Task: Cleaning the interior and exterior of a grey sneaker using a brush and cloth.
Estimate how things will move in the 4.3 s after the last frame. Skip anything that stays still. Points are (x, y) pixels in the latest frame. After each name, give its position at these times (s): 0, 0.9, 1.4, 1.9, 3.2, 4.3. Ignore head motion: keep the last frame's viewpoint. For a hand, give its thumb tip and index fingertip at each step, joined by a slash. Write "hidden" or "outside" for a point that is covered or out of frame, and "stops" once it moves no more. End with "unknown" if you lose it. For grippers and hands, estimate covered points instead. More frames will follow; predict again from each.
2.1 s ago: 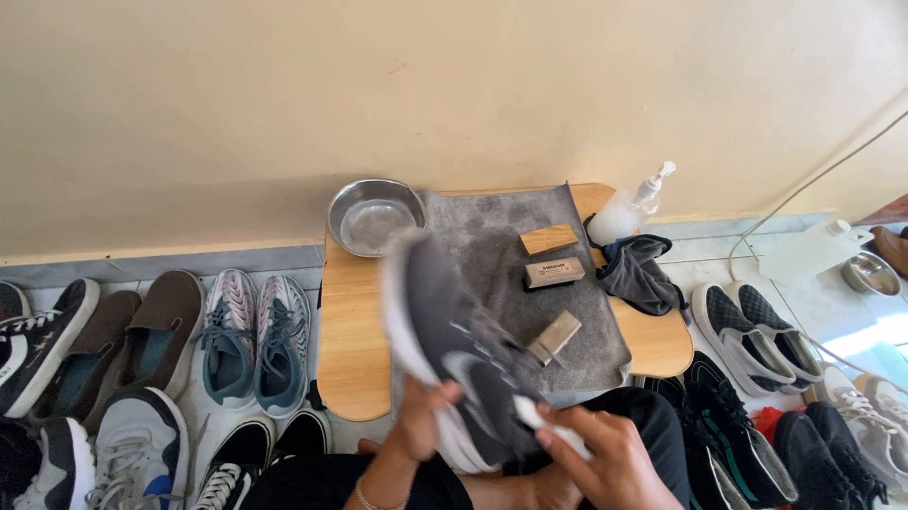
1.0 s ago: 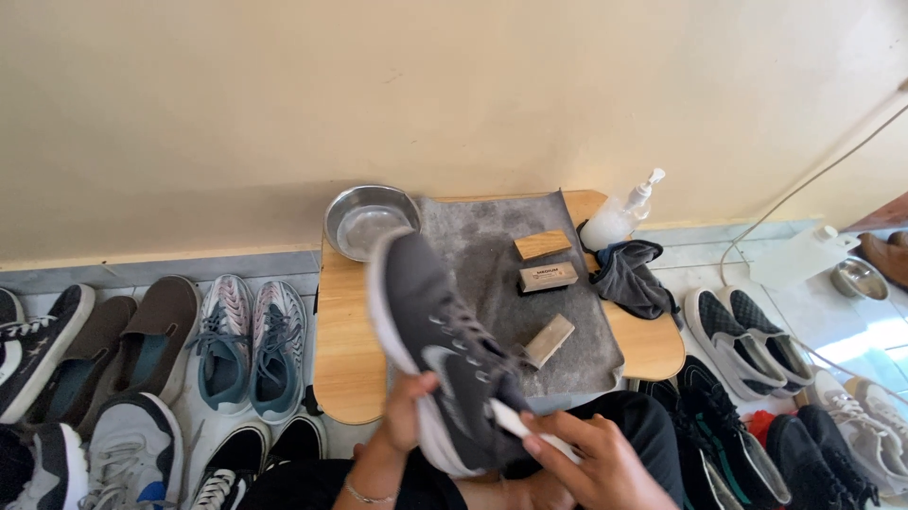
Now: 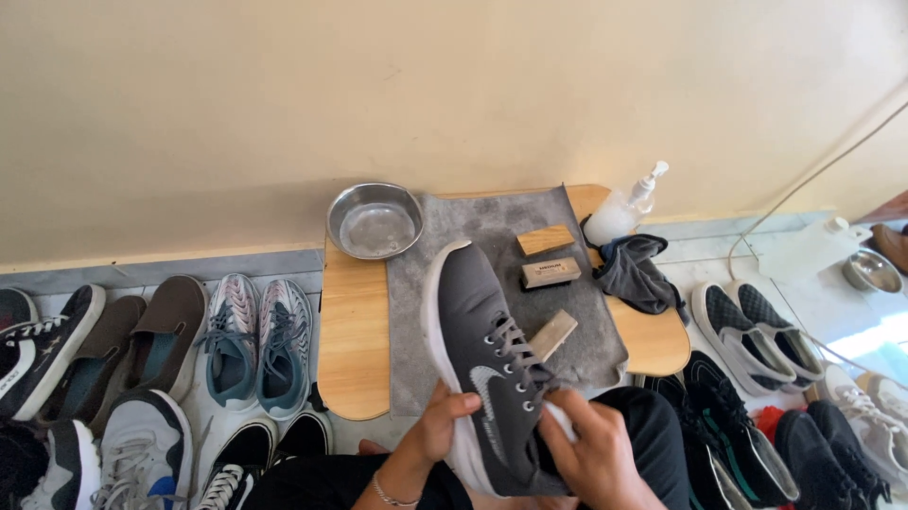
grey sneaker with white sole: (485, 368) (444, 350) (478, 364) (439, 342) (462, 348) (472, 348)
white long-handled brush: (556, 417) (524, 415) (555, 411) (511, 418) (524, 403) (543, 420)
left hand: (472, 408)/(491, 362) (438, 387)/(457, 332) (466, 394)/(485, 355) (418, 364)/(437, 331) (440, 370)/(468, 354) (455, 378)/(465, 345)
right hand: (543, 420)/(544, 410) (543, 443)/(542, 423) (539, 411)/(544, 398) (544, 459)/(544, 436) (552, 414)/(549, 432) (558, 445)/(550, 422)

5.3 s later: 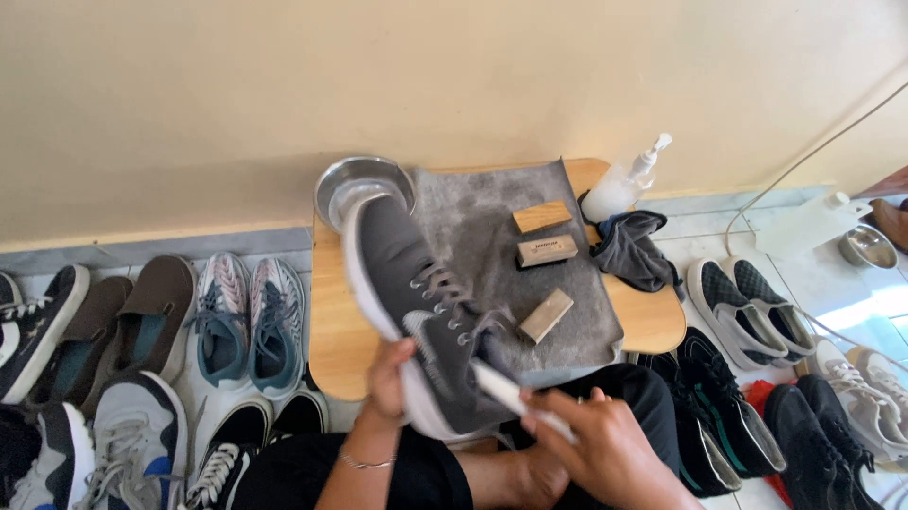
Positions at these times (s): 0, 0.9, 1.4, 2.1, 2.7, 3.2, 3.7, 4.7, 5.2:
grey sneaker with white sole: (421, 315) (419, 326) (412, 330) (444, 330) (456, 335) (386, 319) (449, 402) (453, 381) (454, 381)
white long-handled brush: (508, 392) (509, 424) (528, 431) (533, 425) (526, 392) (507, 403) (552, 407) (506, 390) (506, 383)
left hand: (410, 349)/(419, 312) (397, 354)/(423, 333) (378, 349)/(405, 340) (411, 341)/(450, 322) (431, 356)/(460, 347) (387, 369)/(394, 326) (446, 372)/(431, 332) (414, 363)/(441, 345) (398, 350)/(443, 336)
right hand: (534, 431)/(529, 406) (543, 465)/(527, 432) (583, 486)/(575, 455) (580, 474)/(565, 434) (514, 402)/(513, 384) (541, 419)/(530, 409) (550, 433)/(543, 390) (508, 411)/(500, 366) (515, 415)/(513, 383)

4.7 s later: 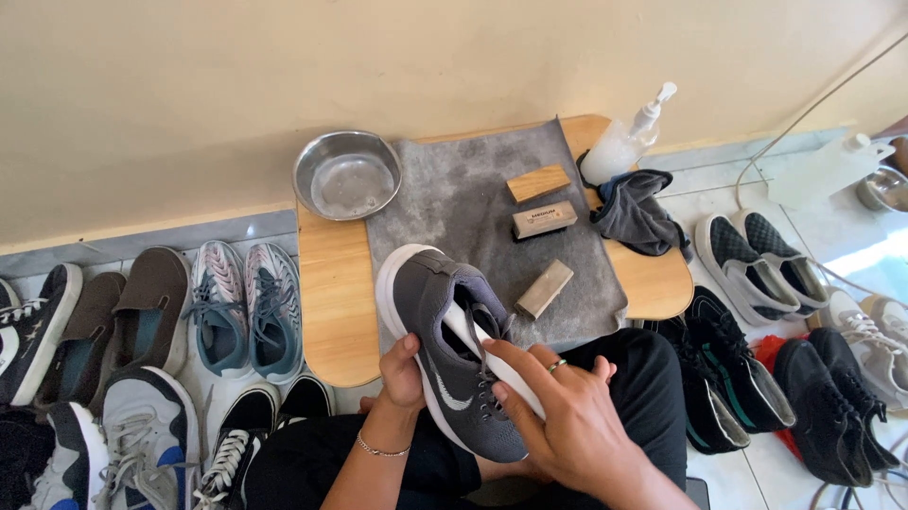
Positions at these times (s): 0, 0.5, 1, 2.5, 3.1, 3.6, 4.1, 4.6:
grey sneaker with white sole: (451, 357) (451, 357) (459, 368) (455, 358) (455, 360) (470, 366) (461, 363) (456, 350)
white long-handled brush: (499, 368) (502, 360) (484, 348) (508, 384) (529, 356) (556, 347) (565, 334) (511, 378)
left hand: (410, 340)/(437, 321) (393, 328)/(438, 312) (382, 326)/(437, 318) (390, 324)/(440, 310) (396, 316)/(445, 309) (423, 321)/(463, 307) (417, 318)/(461, 307) (391, 324)/(435, 308)
right hand: (502, 390)/(492, 344) (511, 392)/(509, 359) (496, 386)/(494, 355) (560, 412)/(528, 404) (554, 375)/(538, 350) (592, 380)/(559, 342) (602, 380)/(568, 340) (552, 400)/(526, 396)

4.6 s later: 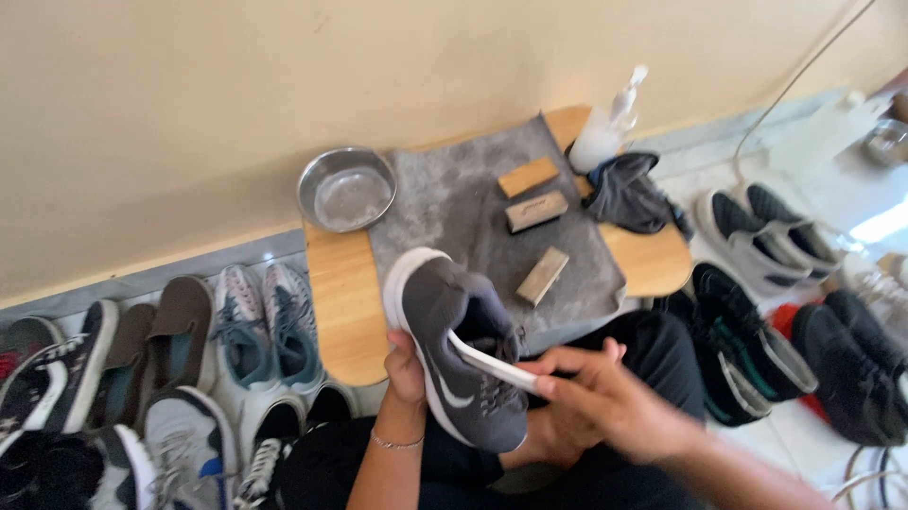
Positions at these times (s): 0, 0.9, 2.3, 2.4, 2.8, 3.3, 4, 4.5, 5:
grey sneaker with white sole: (457, 354) (371, 355) (421, 304) (419, 311) stops
white long-handled brush: (504, 371) (609, 259) (581, 276) stops
grey and blue cloth: (631, 194) (631, 194) (631, 194) (631, 194) (631, 194) (631, 194) (613, 179) (717, 191) (580, 403)
left hand: (392, 334)/(433, 315) (366, 398)/(384, 316) (413, 376)/(396, 337) (421, 354)/(392, 319) (417, 329)/(420, 310) (429, 302)/(419, 314) (427, 306)/(404, 289) stops
right hand: (544, 388)/(520, 387) (624, 296)/(622, 270) (436, 301)/(435, 295) (438, 310)/(432, 301) (439, 332)/(442, 286) (445, 316)/(454, 298) (569, 197)/(605, 203) (829, 156)/(868, 94) (643, 499)/(649, 428)

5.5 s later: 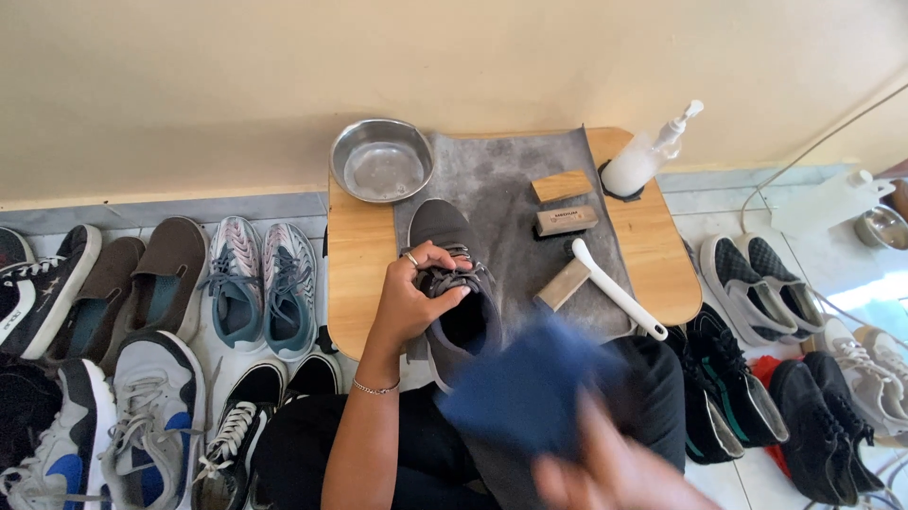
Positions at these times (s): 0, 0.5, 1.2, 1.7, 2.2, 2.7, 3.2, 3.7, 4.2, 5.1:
grey sneaker with white sole: (454, 292) (443, 225) (443, 223) (443, 222) (447, 243) (449, 259) (458, 268) (442, 313) (496, 325) (467, 319)
white long-handled brush: (617, 292) (617, 292) (632, 284) (560, 329) (475, 328) (483, 335) (495, 350) (539, 413) (549, 415) (566, 421)
grey and blue cloth: (532, 397) (446, 324) (457, 329) (457, 329) (456, 328) (462, 331) (471, 346) (495, 426) (567, 390) (537, 386)
left hand: (463, 293)/(450, 276) (447, 273)/(445, 249) (446, 268)/(452, 268) (448, 270)/(455, 263) (446, 292)/(457, 271) (445, 288)/(448, 263) (411, 265)/(397, 240) (402, 328)/(433, 292) (449, 329)/(485, 301) (404, 309)/(456, 279)
right hand: (546, 439)/(546, 375) (471, 330)/(464, 320) (655, 311)/(642, 280) (640, 360)/(588, 330) (501, 366)/(507, 358) (492, 372)/(490, 328) (525, 411)/(507, 361) (565, 439)/(552, 420) (518, 480)/(541, 458) (540, 451)/(555, 422)

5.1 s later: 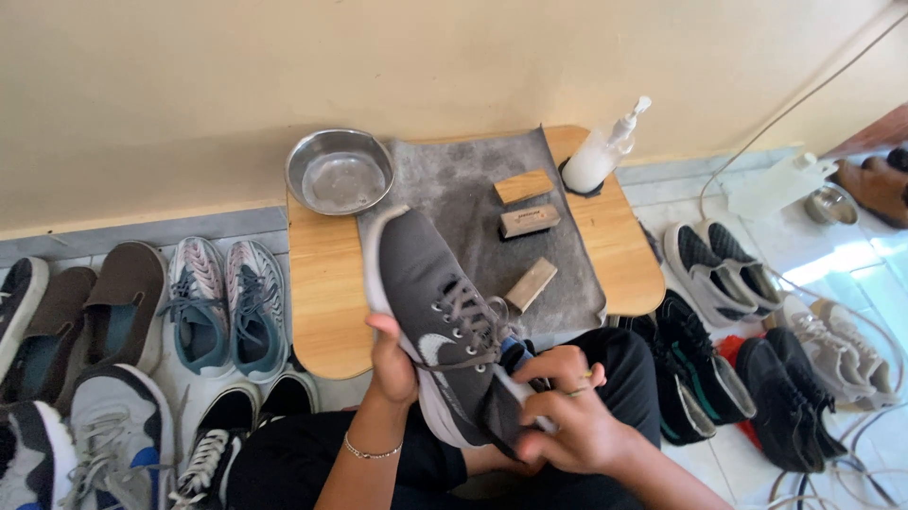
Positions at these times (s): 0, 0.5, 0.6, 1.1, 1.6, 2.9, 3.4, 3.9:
grey sneaker with white sole: (437, 323) (427, 323) (428, 324) (443, 330) (446, 324) (399, 310) (306, 305) (347, 320)
white long-handled brush: (536, 418) (514, 418) (512, 413) (510, 405) (501, 393) (491, 377) (710, 423) hidden
grey and blue cloth: (508, 385) (498, 399) (497, 397) (505, 399) (501, 395) (472, 367) (549, 412) (712, 229)
left hand: (372, 318)/(424, 283) (355, 320)/(413, 282) (356, 320)/(413, 282) (376, 328)/(430, 298) (383, 312)/(436, 280) (335, 326)/(384, 283) (224, 332)/(263, 268) (242, 317)/(297, 247)
right hand: (512, 450)/(526, 420) (529, 463)/(530, 423) (524, 451)/(527, 414) (520, 423)/(521, 408) (505, 408)/(509, 405) (474, 391)/(472, 359) (707, 452)/(641, 412) (775, 195)/(769, 189)

